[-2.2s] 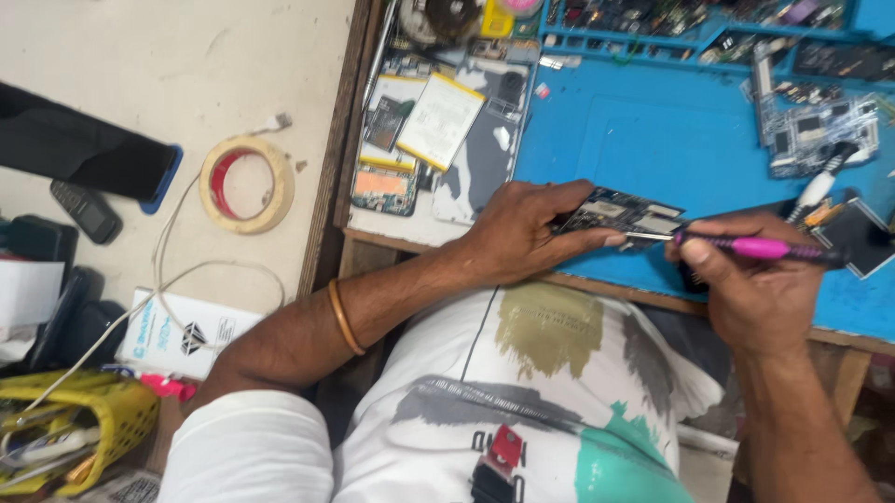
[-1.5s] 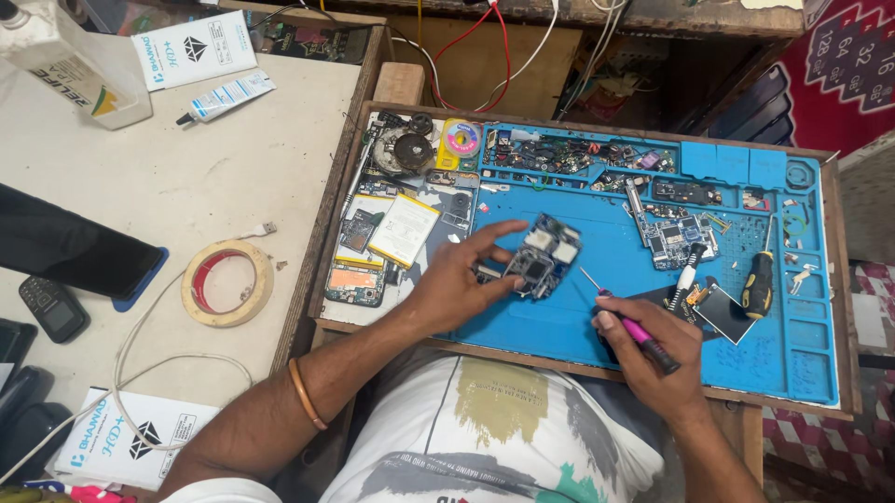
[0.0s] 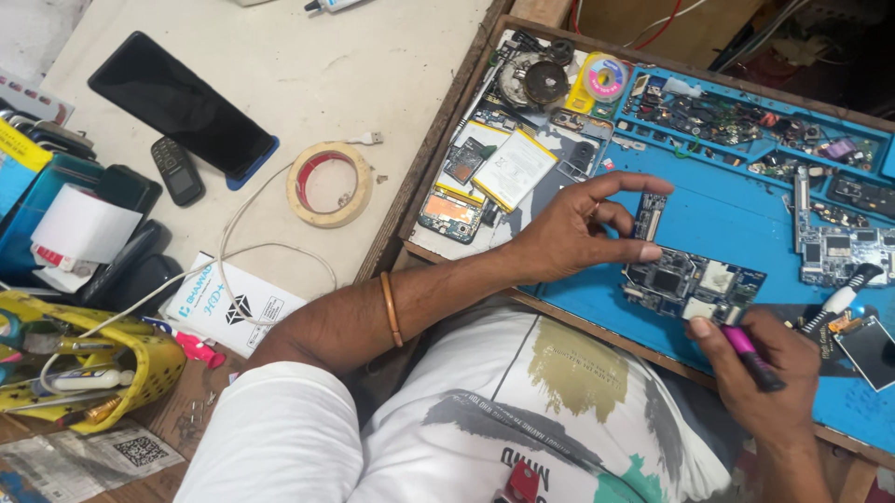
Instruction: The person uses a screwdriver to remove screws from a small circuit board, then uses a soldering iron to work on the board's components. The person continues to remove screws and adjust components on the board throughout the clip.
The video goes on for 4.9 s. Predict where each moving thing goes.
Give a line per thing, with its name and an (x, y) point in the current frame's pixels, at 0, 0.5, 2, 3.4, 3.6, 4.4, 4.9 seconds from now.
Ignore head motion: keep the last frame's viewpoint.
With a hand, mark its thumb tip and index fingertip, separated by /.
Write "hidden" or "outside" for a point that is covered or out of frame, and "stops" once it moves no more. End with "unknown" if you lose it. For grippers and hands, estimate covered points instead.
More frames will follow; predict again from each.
blue L-shaped circuit board: (685, 281) (676, 273) (675, 261) (683, 277) (677, 275) (666, 263) (663, 281)
pink and black screwdriver: (743, 347) (730, 334) (746, 326) (754, 334) (754, 335) (773, 347) (767, 350)
left hand: (645, 261)/(660, 198) (648, 251)/(670, 214) (642, 264)/(649, 162) (643, 283)/(660, 258) (644, 277)/(663, 249) (646, 259)/(662, 241) (654, 287)/(661, 258)
right hand: (703, 325)/(709, 327) (692, 317)/(706, 317) (708, 308)/(720, 303) (713, 313)/(727, 317) (713, 311)/(727, 311) (795, 359)/(763, 337) (785, 357)/(749, 337)

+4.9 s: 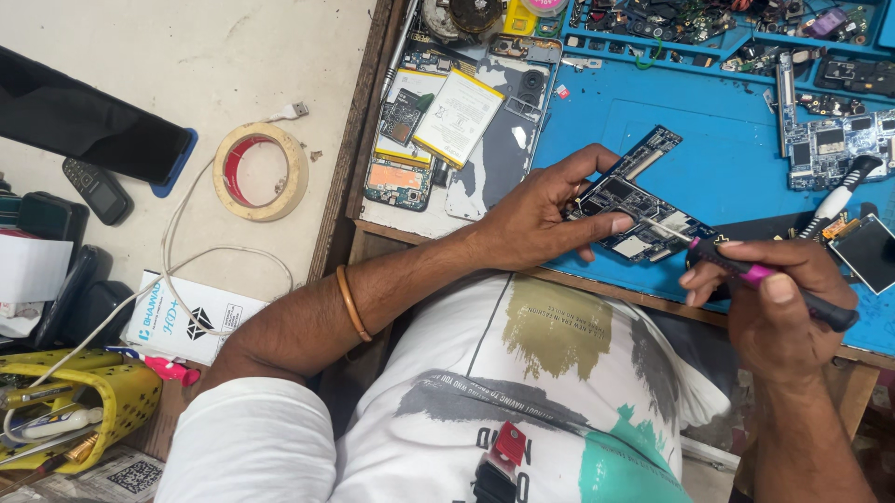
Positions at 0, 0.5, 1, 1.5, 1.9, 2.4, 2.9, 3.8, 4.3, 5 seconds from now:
blue L-shaped circuit board: (633, 215) (616, 230) (621, 220) (628, 227) (598, 166) (615, 174) (623, 181) (620, 176) (616, 180) (619, 204)
pink and black screwdriver: (752, 272) (735, 275) (730, 280) (730, 255) (726, 240) (645, 168) stops
left hand: (623, 224)/(629, 189) (626, 245)/(628, 207) (624, 232)/(623, 197) (629, 241)/(631, 207) (606, 172)/(602, 128) (613, 196)/(633, 123) (621, 203)/(636, 117) (614, 197)/(618, 125) (611, 201)/(616, 132) (615, 226)/(627, 160)
right hand: (772, 278)/(733, 259) (740, 270)/(707, 267) (724, 276)/(701, 262) (763, 239)/(717, 242) (711, 246)/(727, 212) (862, 217)/(885, 192) outside outside outside (838, 254)/(842, 244)

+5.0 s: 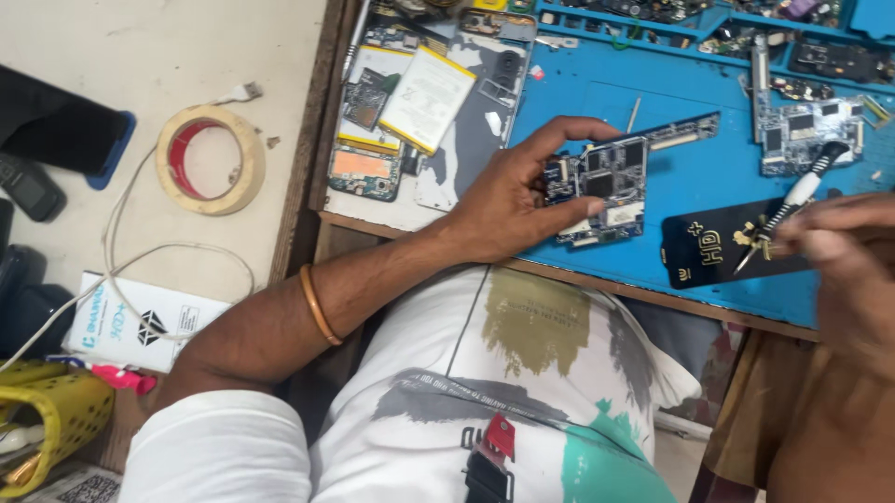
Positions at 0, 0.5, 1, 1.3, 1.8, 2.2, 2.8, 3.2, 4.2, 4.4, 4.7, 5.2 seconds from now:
blue L-shaped circuit board: (601, 187) (616, 203) (613, 203) (611, 207) (613, 211) (614, 201) (611, 198) (618, 183) (579, 165) (612, 170) (632, 197) (627, 197)
tiny metal pin: hidden (656, 201) (637, 212) (640, 213) (639, 214) (636, 215) (695, 203) (699, 201) outside hidden hidden hidden
left hand: (597, 211)/(610, 140) (606, 231)/(620, 164) (609, 234)/(620, 165) (608, 234)/(619, 170) (609, 239)/(624, 175) (609, 227)/(619, 164) (592, 219)/(602, 179) (595, 206)/(595, 171) (582, 156)/(578, 147) (585, 171)/(597, 152) (598, 202)/(618, 179) (597, 201)/(613, 187)
right hand: (815, 236)/(819, 225) (654, 209)/(674, 205) (640, 220)/(669, 229) (644, 221)/(679, 228) (641, 225)/(681, 237) (638, 225)/(671, 242) (702, 205)/(718, 191) (703, 212)/(712, 202) outside outside (689, 230)/(703, 199) (653, 233)/(667, 217)

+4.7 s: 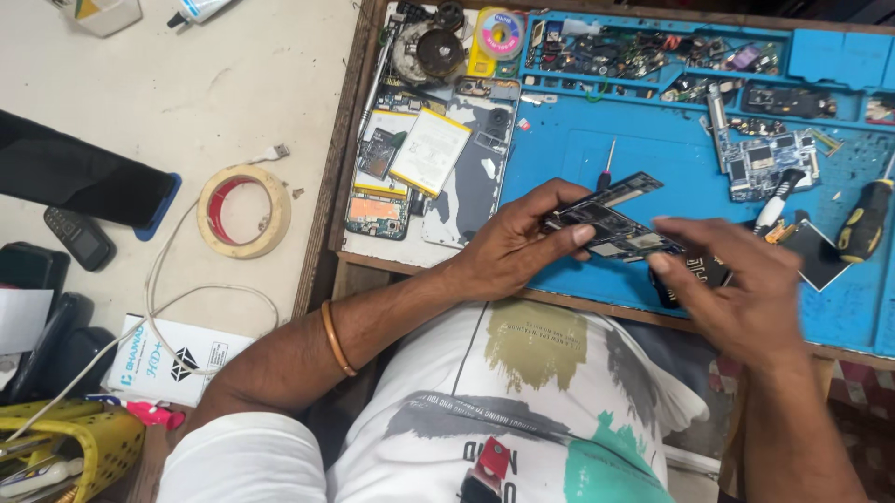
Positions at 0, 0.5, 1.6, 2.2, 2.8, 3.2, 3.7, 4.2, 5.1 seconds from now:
blue L-shaped circuit board: (613, 229) (610, 230) (592, 232) (584, 229) (582, 228) (608, 212) (615, 219) (625, 216) (631, 227)
left hand: (583, 234)/(599, 214) (582, 234)/(596, 221) (584, 248)/(580, 180) (576, 253)/(577, 178) (574, 255)/(580, 178) (576, 228)/(582, 161) (575, 220)/(586, 170) (588, 245)/(602, 178) (603, 293)/(623, 212)
right hand: (669, 256)/(678, 228) (638, 261)/(649, 246) (605, 284)/(635, 267) (592, 277)/(608, 262) (591, 274)/(602, 261) (634, 247)/(645, 229) (651, 240)/(654, 219) (651, 224)/(671, 191) (616, 251)/(656, 197)

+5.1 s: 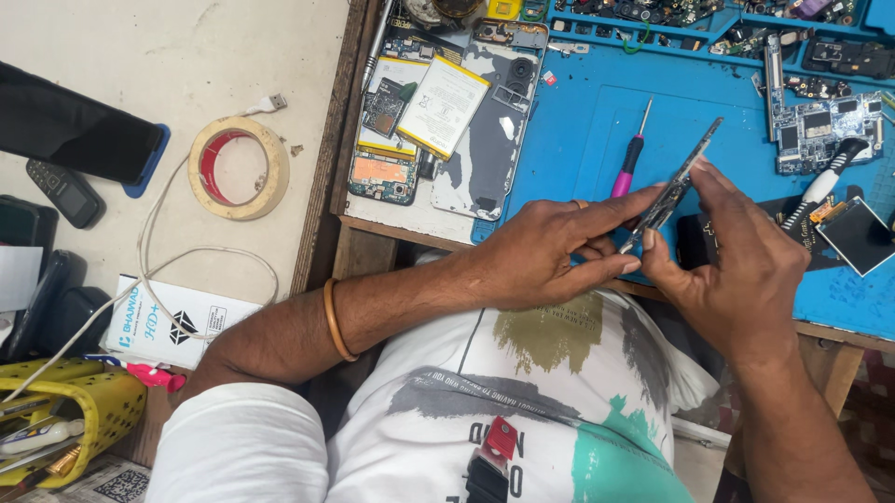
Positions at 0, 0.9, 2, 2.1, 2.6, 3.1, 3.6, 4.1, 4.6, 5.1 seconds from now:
blue L-shaped circuit board: (667, 198) (634, 154) (577, 117) (595, 143) (625, 172) (625, 172) (625, 172) (637, 166) (668, 183) (647, 198)
pink and black screwdriver: (629, 163) (629, 163) (708, 172) (744, 165) (763, 161) (768, 190) (718, 237) (731, 237) outside outside
left hand: (629, 270)/(660, 181) (590, 157)/(604, 112) (556, 107)/(561, 63) (575, 136)/(586, 81) (588, 154)/(610, 75) (597, 235)/(617, 136) (596, 233)/(614, 135) (615, 240)/(620, 213) (678, 195)/(668, 177) (673, 168)/(700, 145)
right hand: (647, 224)/(698, 165) (691, 205)/(691, 178) (680, 214)/(704, 214) (715, 204)/(739, 210) (746, 206)/(762, 210) (775, 208)/(778, 184) (708, 239)/(719, 215) (718, 240)/(719, 220) outside outside

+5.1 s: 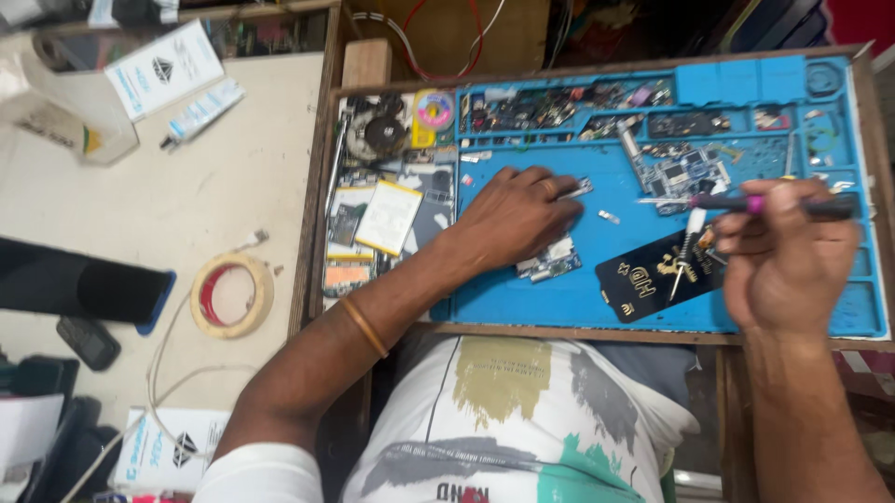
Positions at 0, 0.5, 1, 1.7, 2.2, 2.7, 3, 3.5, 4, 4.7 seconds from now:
blue L-shaped circuit board: (551, 251) (555, 228) stops
pink and black screwdriver: (751, 204) (617, 275) (650, 251) (654, 253) (612, 266) (596, 268) (598, 266) (598, 265) (599, 276) (610, 267)
left hand: (562, 225)/(576, 206) (530, 207)/(530, 187) (530, 248)/(518, 215) (545, 270)/(527, 202) (549, 268)/(523, 204) stops
right hand: (772, 198)/(750, 212) (611, 288)/(601, 266) (643, 257)/(642, 243) (629, 256)/(630, 239) (594, 270)/(591, 254) (583, 268)/(581, 256) (583, 268)/(581, 257) (582, 261)/(583, 254) (578, 273)/(582, 272) (593, 264)/(595, 262)

